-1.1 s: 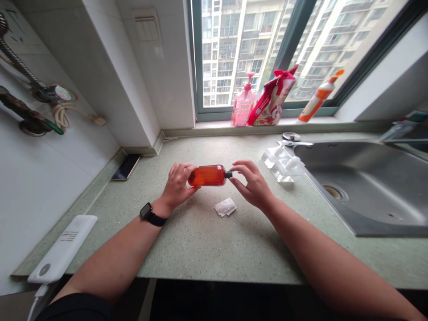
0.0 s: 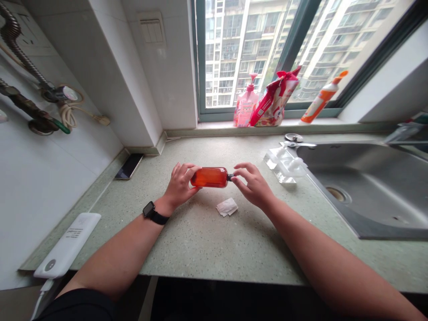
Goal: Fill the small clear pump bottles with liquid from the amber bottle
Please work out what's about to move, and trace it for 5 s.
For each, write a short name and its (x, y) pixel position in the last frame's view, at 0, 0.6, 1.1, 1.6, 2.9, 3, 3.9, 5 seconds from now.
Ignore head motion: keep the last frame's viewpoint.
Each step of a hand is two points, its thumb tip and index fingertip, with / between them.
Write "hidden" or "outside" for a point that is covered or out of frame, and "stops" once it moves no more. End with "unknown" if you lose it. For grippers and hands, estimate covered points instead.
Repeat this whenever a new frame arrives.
amber bottle: (211, 177) (211, 177) (212, 178) (242, 164) (262, 160) stops
black bottle cap: (231, 177) (231, 177) (233, 175) (262, 155) (269, 148) stops
left hand: (200, 185)/(202, 169) (201, 186)/(201, 169) (204, 189)/(202, 171) (205, 185)/(201, 166) (202, 182)/(202, 172) (201, 179)/(201, 174) (197, 185)/(182, 188) (197, 174)/(200, 174)
right hand: (232, 178)/(232, 178) (230, 180)/(230, 176) (231, 178)/(230, 174) (262, 158)/(259, 154) (259, 159)/(265, 143) (248, 167)/(247, 155) (228, 181)/(233, 193) (225, 187)/(224, 191)

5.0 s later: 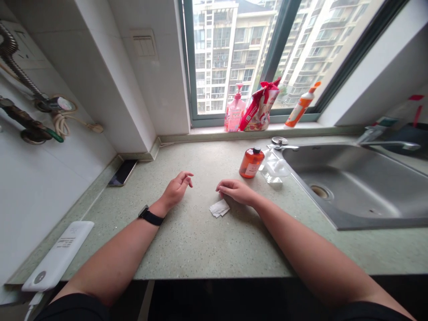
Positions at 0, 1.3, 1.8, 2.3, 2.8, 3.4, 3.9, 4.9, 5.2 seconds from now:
amber bottle: (251, 163) (234, 162) (199, 180) (197, 179) (197, 178) (195, 176) (197, 176) (193, 172) (188, 172)
black bottle cap: (256, 151) (244, 151) (211, 170) (211, 171) (211, 171) (211, 170) (213, 170) (242, 170) (239, 174)
left hand: (190, 178)/(193, 178) (196, 184)/(196, 178) (202, 196)/(195, 172) (197, 192)/(191, 170) (196, 189)/(191, 171) (196, 187)/(189, 167) (196, 187)/(190, 167) (197, 185)/(185, 166) (193, 183)/(182, 166)
right hand: (217, 189)/(217, 193) (239, 154)/(243, 154) (208, 171)/(213, 173) (212, 174)/(211, 173) (211, 171)/(215, 175) (209, 174)/(211, 163) (212, 170)/(214, 170) (243, 174)/(238, 170) (239, 177)/(238, 175)

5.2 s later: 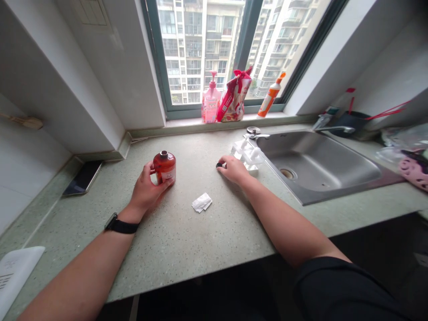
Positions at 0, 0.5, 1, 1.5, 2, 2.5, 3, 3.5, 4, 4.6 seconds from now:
small clear square bottle: (251, 159) (251, 159) (251, 161) (229, 166) (195, 184) (185, 189) (187, 189) stops
white pump head with tube: (256, 152) (258, 152) (260, 152) (242, 152) (208, 171) (192, 178) stops
folded white tissue: (202, 203) (202, 203) (202, 203) (205, 205) (195, 210) stops
left hand: (172, 179)/(157, 163) (167, 177)/(154, 162) (174, 183)/(169, 171) (201, 216)/(211, 207) (195, 207)/(197, 199) (193, 195)/(186, 175) (192, 194)/(184, 175) (192, 194)/(182, 172) stops
right hand: (219, 168)/(218, 166) (243, 143)/(239, 141) (250, 155)/(260, 158) (231, 155)/(242, 157) (198, 176)/(208, 175) (184, 182)/(197, 180) (187, 183)/(194, 181) (191, 185)/(192, 178) (192, 183)/(193, 178) (190, 185)/(190, 178)

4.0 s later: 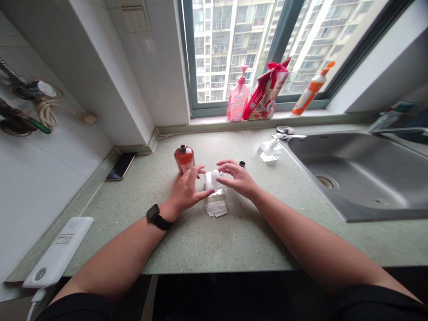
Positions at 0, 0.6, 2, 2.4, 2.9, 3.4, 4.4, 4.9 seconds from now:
white pump head with tube: (217, 174) (217, 173) (231, 159) (229, 161) (236, 163) (238, 169) (261, 169) (261, 171)
right hand: (216, 181)/(216, 176) (214, 182)/(213, 175) (230, 162)/(228, 155) (227, 164)/(226, 158) (234, 168)/(232, 159) (235, 175)/(229, 171) (259, 177)/(260, 170) (256, 175)/(257, 167)

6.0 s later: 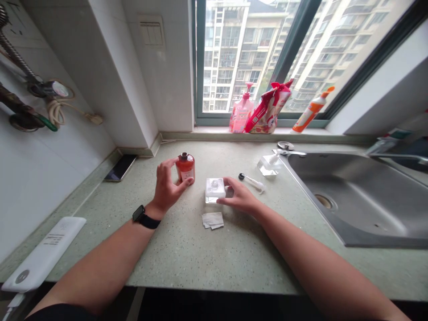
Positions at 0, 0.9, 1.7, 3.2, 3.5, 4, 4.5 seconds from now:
amber bottle: (186, 169) (192, 174) (192, 173) (197, 178) stops
small clear square bottle: (215, 191) (228, 164) (224, 158) (225, 168) stops
left hand: (192, 180)/(179, 161) (195, 183)/(189, 169) (196, 184)/(187, 165) (201, 189)/(193, 169) stops
right hand: (217, 201)/(218, 187) (226, 174)/(232, 158) (226, 170)/(228, 149) (225, 177)/(220, 157) (226, 176)/(221, 156) stops

